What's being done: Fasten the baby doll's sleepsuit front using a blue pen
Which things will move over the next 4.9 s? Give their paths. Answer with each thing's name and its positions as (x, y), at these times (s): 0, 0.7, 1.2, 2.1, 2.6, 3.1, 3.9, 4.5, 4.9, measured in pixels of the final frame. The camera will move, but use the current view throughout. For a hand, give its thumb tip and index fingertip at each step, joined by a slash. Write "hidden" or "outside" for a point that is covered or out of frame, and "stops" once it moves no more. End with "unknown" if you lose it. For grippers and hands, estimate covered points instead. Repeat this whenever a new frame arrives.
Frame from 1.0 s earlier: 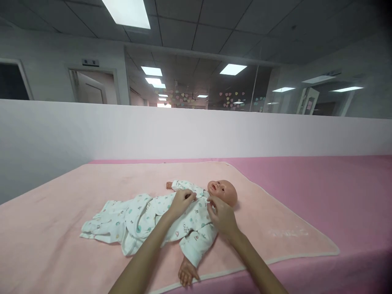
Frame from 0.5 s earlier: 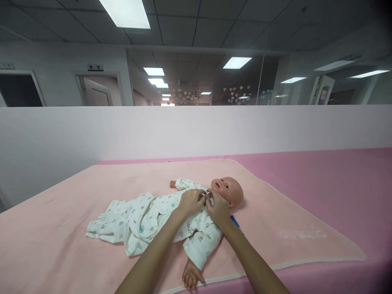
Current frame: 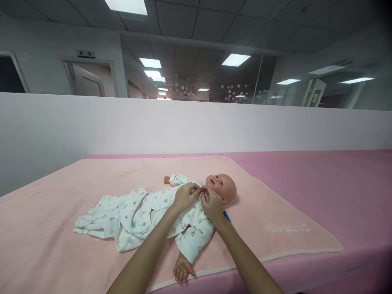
right hand: (205, 193)/(201, 188) (208, 192)/(203, 191) (213, 185)/(211, 186) unknown

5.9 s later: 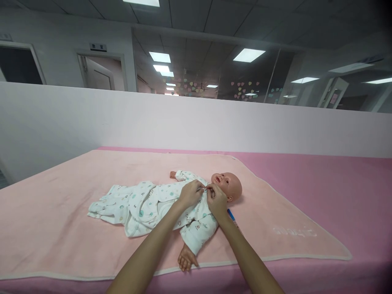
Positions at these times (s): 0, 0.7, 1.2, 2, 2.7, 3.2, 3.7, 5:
left hand: (202, 189)/(206, 188) (202, 188)/(206, 188) (205, 189)/(207, 189) (194, 193)/(193, 192) (189, 195)/(190, 194) (188, 193)/(191, 194) (188, 191)/(191, 193) (178, 200)/(180, 193)
right hand: (210, 190)/(206, 189) (210, 189)/(207, 188) (210, 191)/(207, 191) (196, 196)/(191, 189) (197, 191)/(196, 192) (196, 191)/(195, 192) (196, 190)/(194, 192) (181, 198)/(182, 197)

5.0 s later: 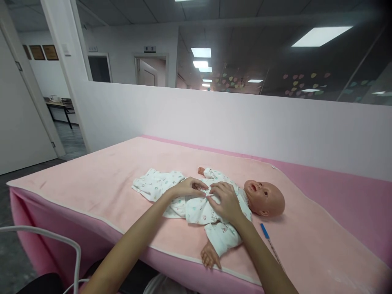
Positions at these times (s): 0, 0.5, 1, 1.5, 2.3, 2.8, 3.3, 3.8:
left hand: (207, 197)/(209, 191) (206, 202)/(210, 193) (205, 205)/(209, 193) (206, 198)/(208, 195) (204, 198)/(206, 193) stops

